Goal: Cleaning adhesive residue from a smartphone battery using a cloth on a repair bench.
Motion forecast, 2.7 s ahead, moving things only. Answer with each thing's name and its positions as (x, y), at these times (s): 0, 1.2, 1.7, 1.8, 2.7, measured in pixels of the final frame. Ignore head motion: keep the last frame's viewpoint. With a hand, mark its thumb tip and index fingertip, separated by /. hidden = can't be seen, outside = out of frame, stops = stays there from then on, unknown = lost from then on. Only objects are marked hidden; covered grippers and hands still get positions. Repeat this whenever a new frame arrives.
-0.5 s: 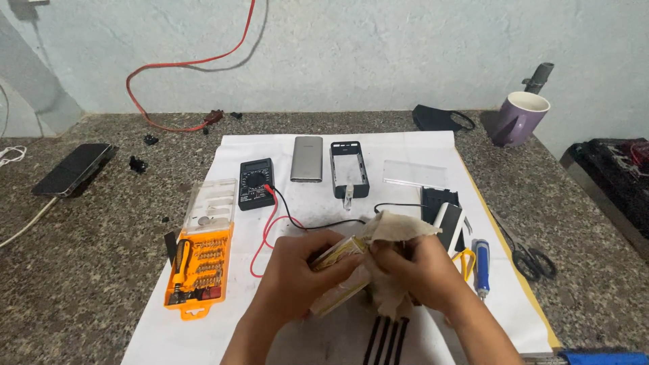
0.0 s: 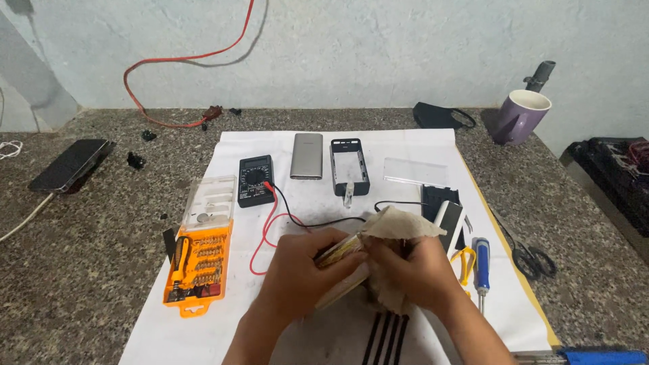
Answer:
silver battery with yellow edges: (340, 271) (349, 258) (334, 238) (341, 243) (349, 252)
left hand: (362, 259)/(352, 260) (363, 246)/(356, 243) (326, 218)/(328, 218) (334, 221)/(333, 224) (354, 235)/(342, 228)
right hand: (369, 242)/(363, 230) (380, 236)/(381, 242) (411, 223)/(401, 237) (392, 226)/(380, 220) (377, 233)/(372, 227)

